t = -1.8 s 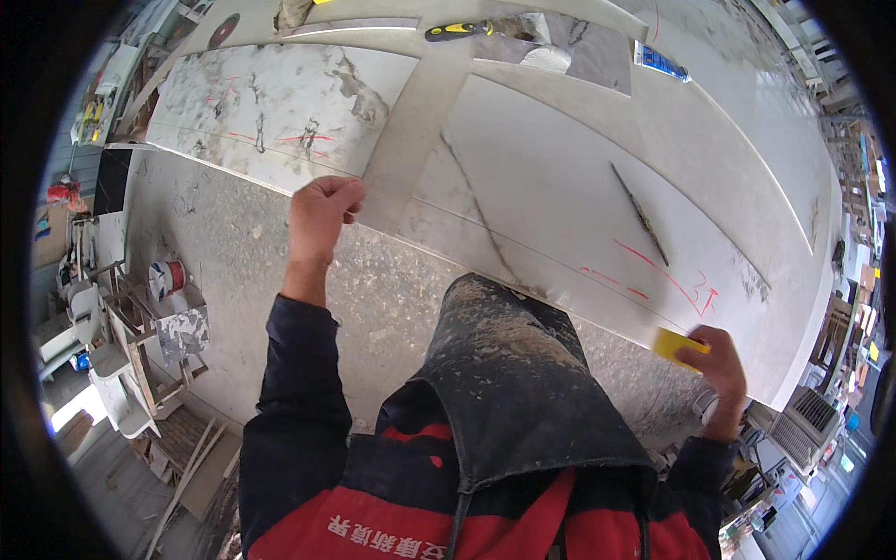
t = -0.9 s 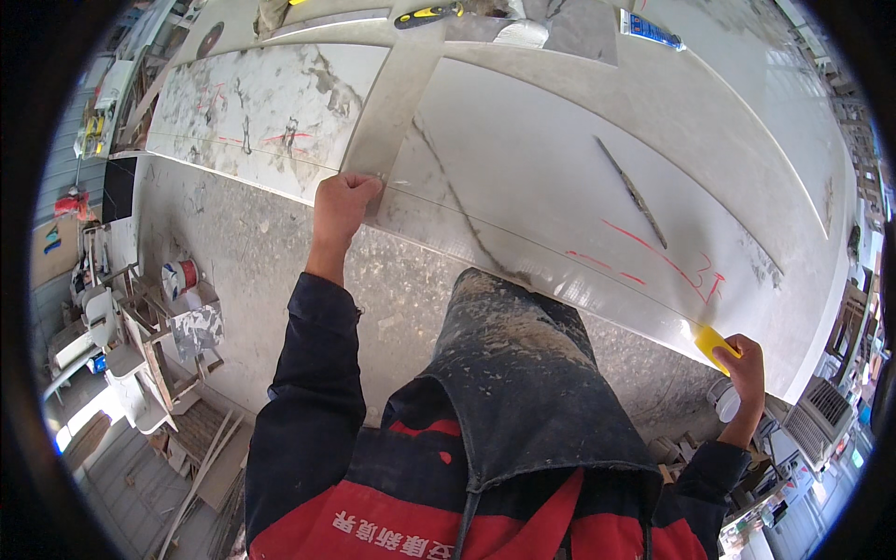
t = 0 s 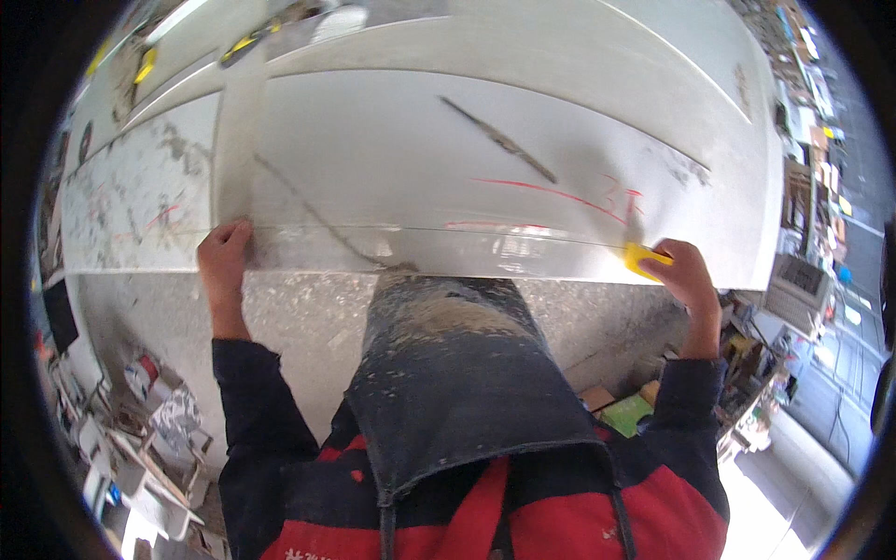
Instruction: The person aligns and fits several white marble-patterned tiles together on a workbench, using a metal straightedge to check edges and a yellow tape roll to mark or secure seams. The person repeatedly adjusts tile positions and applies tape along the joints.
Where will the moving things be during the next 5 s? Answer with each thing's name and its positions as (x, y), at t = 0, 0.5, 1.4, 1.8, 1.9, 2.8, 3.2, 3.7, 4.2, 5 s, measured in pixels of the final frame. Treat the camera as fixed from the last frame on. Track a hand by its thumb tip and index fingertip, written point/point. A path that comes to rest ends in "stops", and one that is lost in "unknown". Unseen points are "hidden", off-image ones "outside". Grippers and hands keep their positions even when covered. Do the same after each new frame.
yellow tape roll: (644, 260) (628, 251) (616, 241) (621, 243) (621, 244) (625, 255) (662, 259) (719, 266) (710, 265) (726, 267)
left hand: (245, 225)/(243, 227) (241, 225)/(237, 226) (319, 194)/(257, 172) (284, 164)/(236, 144) (270, 166)/(225, 148) (590, 200)/(570, 162) (578, 191)/(558, 155) (611, 202)/(598, 173) (682, 229)/(681, 200) (450, 180)/(395, 175)
right hand: (643, 261)/(654, 259) (625, 252)/(640, 251) (612, 241)/(628, 241) (618, 240)/(636, 243) (618, 240)/(635, 243) (633, 255)/(630, 251) (667, 260)/(668, 260) (723, 268)/(723, 267) (712, 266)/(711, 261) (690, 263)/(691, 247)

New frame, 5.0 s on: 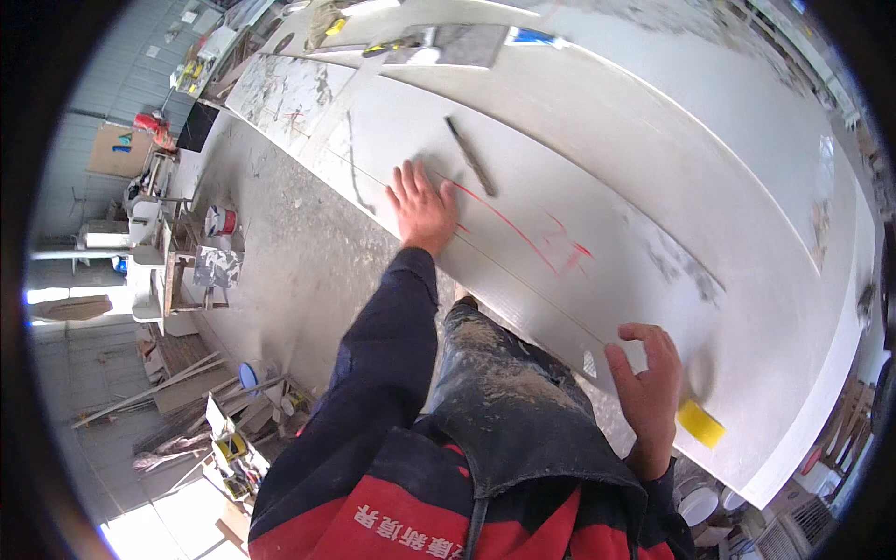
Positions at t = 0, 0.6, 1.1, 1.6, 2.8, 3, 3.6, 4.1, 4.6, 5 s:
utility knife: (470, 155) (480, 157) (376, 195) (315, 168) (318, 164) (324, 168) (301, 250) (363, 440) (515, 498) (641, 427)
left hand: (447, 184)/(415, 163) (375, 117)/(369, 94) (334, 138)/(350, 130) (340, 153)/(346, 157) (346, 148)/(346, 155) (346, 148)/(346, 156) (295, 194)/(296, 195) (347, 385)/(350, 387) (622, 403)/(653, 401) (690, 395)/(695, 393)
right hand: (615, 350)/(627, 334) (488, 181)/(499, 175) (378, 219)/(391, 217) (313, 186)/(329, 186) (319, 178)/(330, 178) (322, 186)/(332, 187) (292, 239)/(305, 245) (346, 394)/(354, 391) (505, 483)/(498, 490) (612, 439)/(621, 436)

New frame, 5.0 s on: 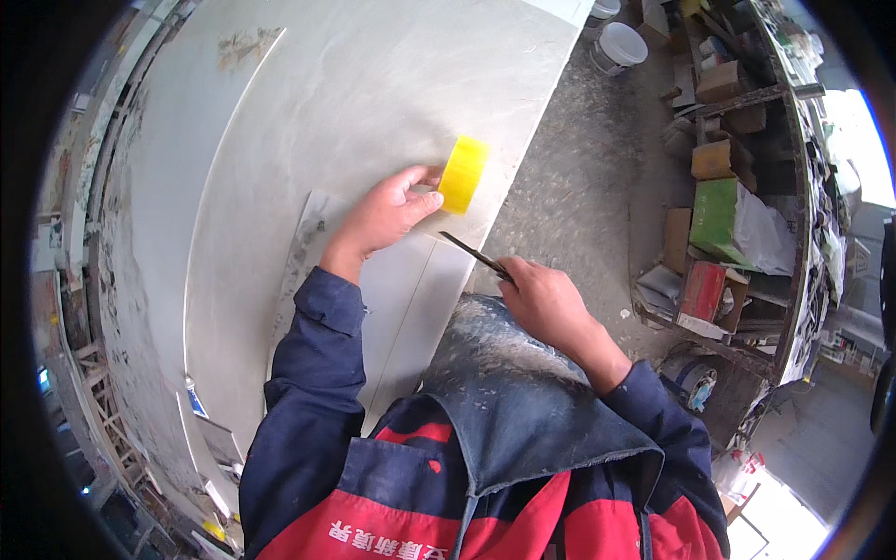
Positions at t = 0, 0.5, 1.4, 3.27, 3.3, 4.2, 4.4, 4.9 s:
yellow tape roll: (463, 174) (467, 175) (350, 119) stops
utility knife: (484, 260) (457, 251) (463, 129) (336, 546) (338, 552) outside outside outside
left hand: (437, 197)/(441, 175) (443, 203)/(453, 190) (382, 253)/(341, 228) (453, 548)/(455, 547) (449, 554)/(451, 552) outside stops
right hand: (508, 286)/(505, 269) (477, 271)/(482, 264) (490, 167)/(480, 127) outside outside outside outside outside

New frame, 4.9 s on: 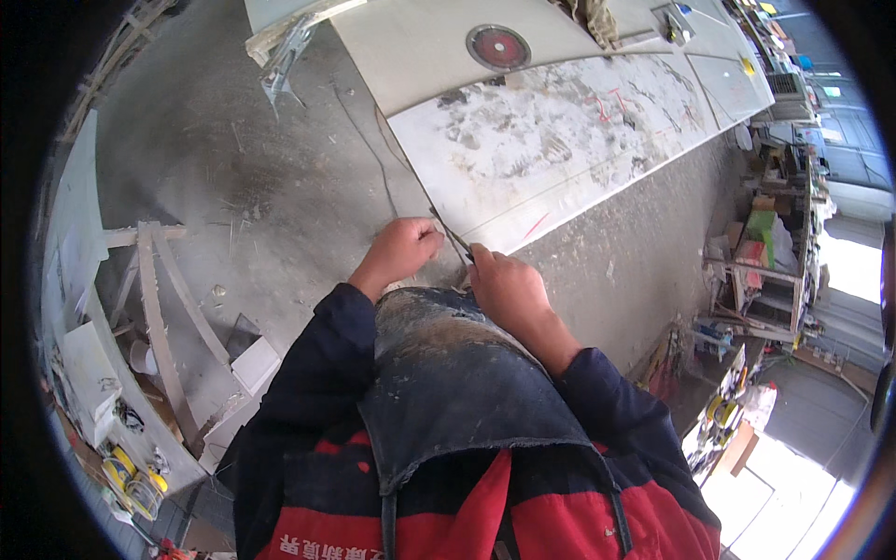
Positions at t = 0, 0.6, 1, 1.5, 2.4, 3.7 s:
utility knife: (461, 244) (470, 211) (459, 45) stops
white marble tile with heavy gray mottling: (574, 137) (574, 137) (574, 137) (574, 137) (574, 137) (594, 116)
left hand: (438, 239)/(431, 250) (405, 253)/(404, 260) (403, 249)/(401, 250) (583, 217)/(578, 216) (419, 245)/(382, 236) (358, 259)/(361, 267)
right hand: (475, 272)/(480, 258) (478, 220)/(468, 232) (434, 244)/(424, 220) (582, 212)/(575, 206) (716, 202)/(717, 199) (696, 97)/(696, 101)

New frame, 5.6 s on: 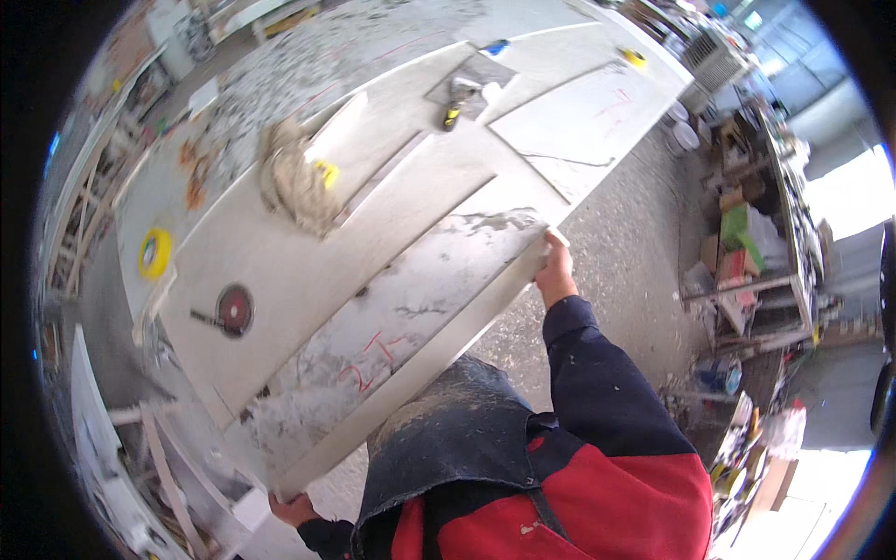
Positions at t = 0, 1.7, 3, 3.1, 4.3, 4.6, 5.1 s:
white marble tile with a single dark vein: (581, 126) (581, 126) (598, 115) (598, 115) (594, 168) (588, 171) (586, 171)
white marble tile with heavy gray mottling: (392, 336) (437, 303) stops
left hand: (295, 491)/(272, 484) (523, 244)/(495, 238) (530, 230)/(524, 248) (519, 211)/(514, 230) (558, 272)/(542, 280) (550, 266)/(533, 271) (547, 261)/(527, 267)
right hand: (548, 229)/(540, 233) (660, 175)/(655, 174) (665, 101)/(668, 103) (663, 95)/(666, 97) (656, 108)/(658, 111) stops

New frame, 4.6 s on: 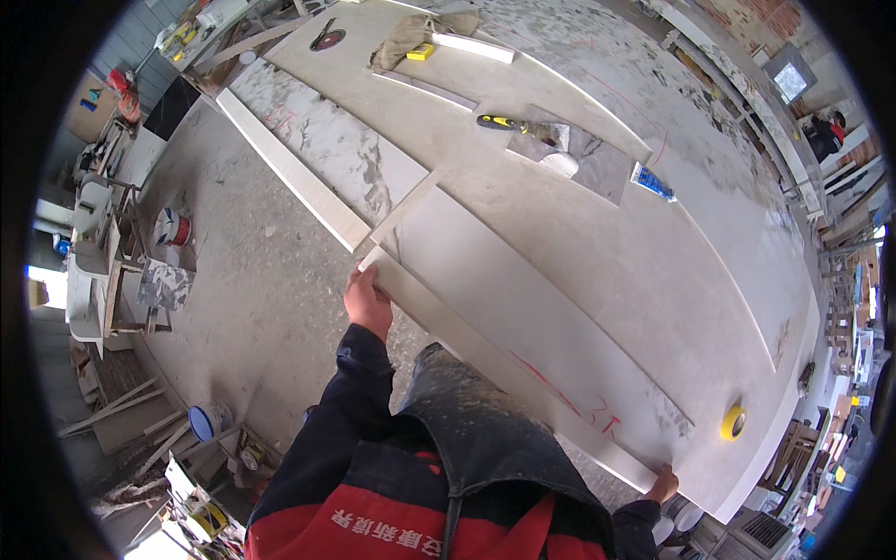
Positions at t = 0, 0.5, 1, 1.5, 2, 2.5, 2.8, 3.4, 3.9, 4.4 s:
left hand: (372, 269)/(371, 255) (372, 259)/(368, 242) (370, 257)/(372, 245) (369, 257)/(371, 244) (366, 257)/(368, 244) (365, 258)/(368, 244) (367, 258)/(369, 246) (367, 258)/(370, 246) (358, 258)/(362, 250) (383, 193)/(395, 175)

